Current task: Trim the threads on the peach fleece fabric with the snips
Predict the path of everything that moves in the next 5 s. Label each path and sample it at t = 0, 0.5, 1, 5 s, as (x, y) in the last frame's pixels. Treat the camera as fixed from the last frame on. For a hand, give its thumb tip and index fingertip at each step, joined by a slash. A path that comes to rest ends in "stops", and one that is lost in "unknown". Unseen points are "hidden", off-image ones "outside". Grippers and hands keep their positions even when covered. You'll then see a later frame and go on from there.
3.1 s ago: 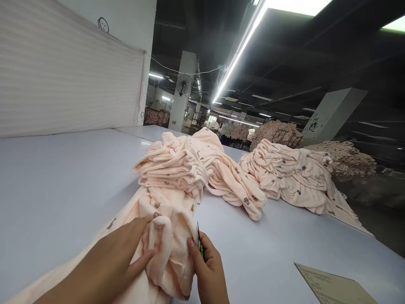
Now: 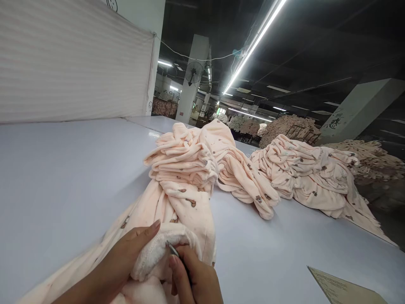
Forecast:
green and black thread snips: (175, 253) (205, 258) (212, 251) hidden
peach fleece garment: (161, 239) (161, 246) (162, 233) (167, 229)
left hand: (168, 224)/(176, 239) (157, 201)/(171, 207) (178, 291)/(194, 264) (175, 228)/(176, 256)
right hand: (174, 257)/(169, 269) (191, 253)/(194, 255) (200, 245)/(200, 249) unknown

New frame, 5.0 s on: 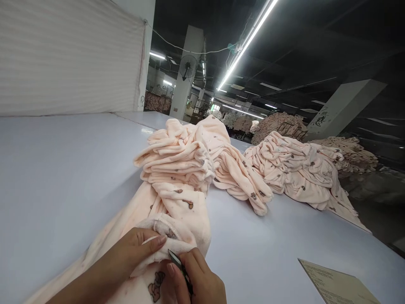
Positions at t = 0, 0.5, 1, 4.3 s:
peach fleece garment: (161, 236) (160, 234) (159, 237) (139, 268)
left hand: (170, 236)/(172, 266) (170, 239)/(171, 263) (169, 235)/(177, 257) (141, 267)/(143, 260)

